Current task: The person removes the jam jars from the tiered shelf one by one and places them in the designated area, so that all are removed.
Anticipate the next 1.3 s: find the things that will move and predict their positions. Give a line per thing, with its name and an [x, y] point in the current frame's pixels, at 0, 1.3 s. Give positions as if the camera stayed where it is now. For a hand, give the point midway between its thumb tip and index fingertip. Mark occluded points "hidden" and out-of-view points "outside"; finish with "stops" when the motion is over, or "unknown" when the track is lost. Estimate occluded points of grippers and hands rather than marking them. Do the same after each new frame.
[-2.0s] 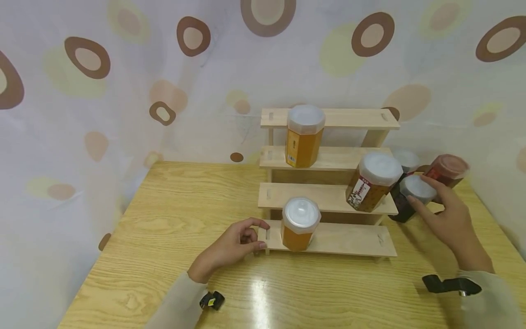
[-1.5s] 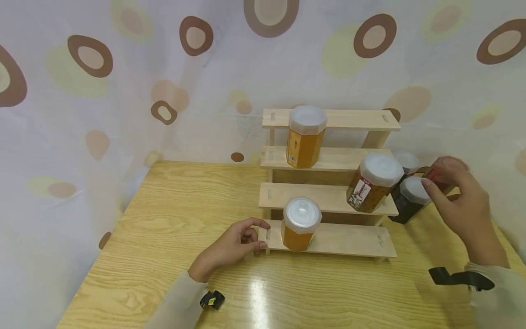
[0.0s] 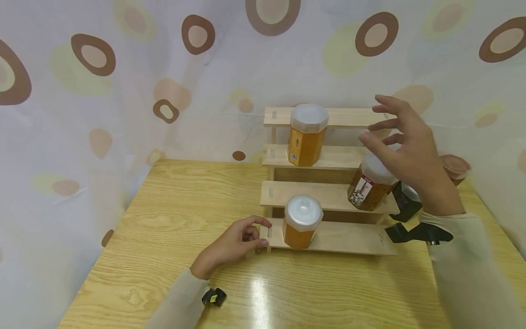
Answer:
right hand: [369, 120] [313, 128]

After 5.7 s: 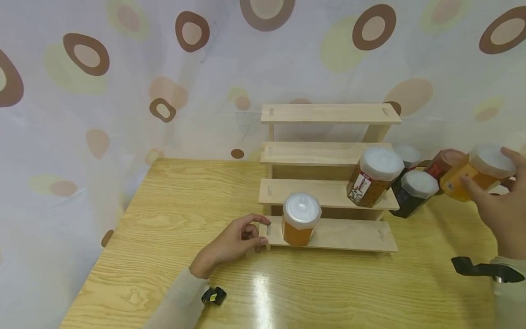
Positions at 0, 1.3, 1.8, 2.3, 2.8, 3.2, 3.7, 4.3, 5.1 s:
orange jar with yellow label and white lid: [477, 173] [453, 194] stops
amber jar with red and white label: [374, 177] [374, 177] [374, 177] [374, 177] [374, 177] [374, 177] [373, 178] [376, 180] [421, 186]
right hand: [481, 162] [458, 185] [459, 185] [478, 181] [464, 170] [417, 168] [384, 172] [378, 174] [427, 179]

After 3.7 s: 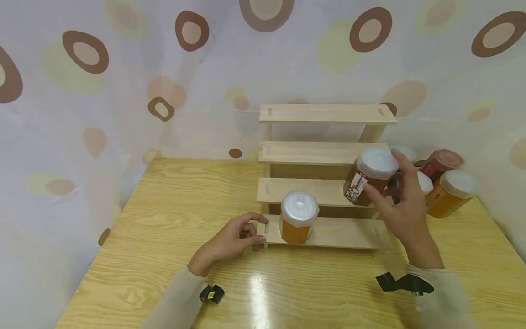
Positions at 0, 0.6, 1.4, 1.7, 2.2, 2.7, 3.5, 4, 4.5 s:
amber jar with red and white label: [370, 177] [372, 179] [416, 185] [436, 189] [463, 204] [468, 217] [466, 227] stops
right hand: [380, 172] [375, 173] [422, 178] [441, 181] [467, 195] [472, 205] [471, 215] [472, 215] [503, 204]

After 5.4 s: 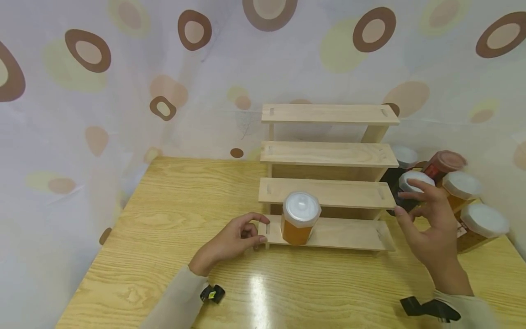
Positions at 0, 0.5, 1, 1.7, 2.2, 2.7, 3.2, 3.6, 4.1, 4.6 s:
plain orange jar with white lid: [300, 218] [300, 218] [300, 218] [299, 219] [299, 219] [308, 220] [334, 217] [346, 216] [369, 216] [396, 216]
right hand: [404, 192] [369, 192] [342, 190] [305, 210] [298, 213] [308, 213] [334, 208] [348, 207] [373, 207] [400, 207]

